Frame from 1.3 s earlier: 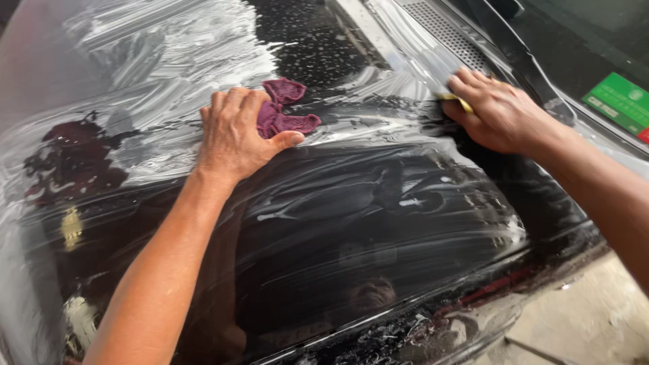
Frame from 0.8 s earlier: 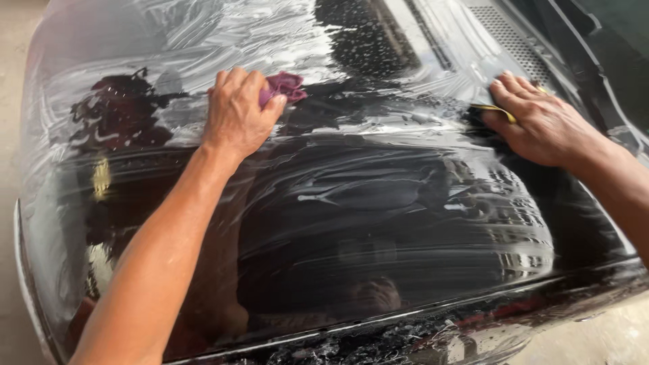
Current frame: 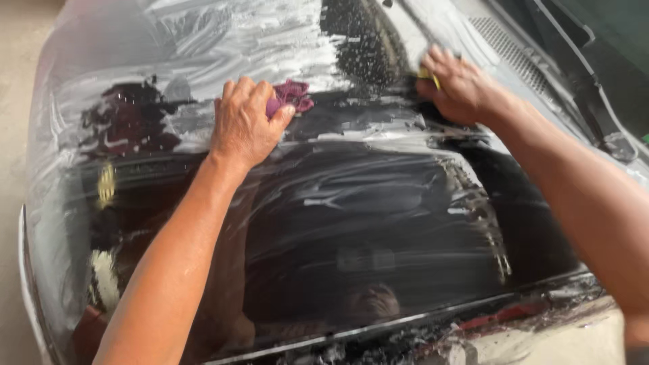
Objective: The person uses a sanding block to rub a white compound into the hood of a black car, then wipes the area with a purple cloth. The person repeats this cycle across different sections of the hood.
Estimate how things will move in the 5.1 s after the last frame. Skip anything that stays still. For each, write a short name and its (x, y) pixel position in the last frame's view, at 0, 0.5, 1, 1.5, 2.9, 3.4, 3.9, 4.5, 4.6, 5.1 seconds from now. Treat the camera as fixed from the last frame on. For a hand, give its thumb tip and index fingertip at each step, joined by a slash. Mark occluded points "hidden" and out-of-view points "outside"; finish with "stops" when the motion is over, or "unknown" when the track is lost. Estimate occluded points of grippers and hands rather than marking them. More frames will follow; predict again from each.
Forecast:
purple cloth: (287, 98) (291, 98) (295, 97) (298, 99) (297, 100) (298, 99) (302, 95) (283, 95) (236, 105) (175, 113)
yellow and black sanding block: (432, 78) (398, 60) (386, 51) (392, 62) (428, 94) (409, 97) (392, 101) (375, 133) (467, 145) (306, 124)
left hand: (292, 110)/(271, 104) (299, 113)/(275, 100) (305, 110)/(280, 91) (307, 113)/(282, 93) (311, 119)/(283, 102) (307, 118)/(281, 98) (308, 110)/(291, 105) (283, 101)/(268, 94) (240, 109)/(225, 105) (189, 118)/(173, 117)
right hand: (415, 87)/(419, 62) (378, 57)/(386, 31) (370, 50)/(380, 27) (377, 61)/(385, 29) (407, 98)/(406, 66) unknown

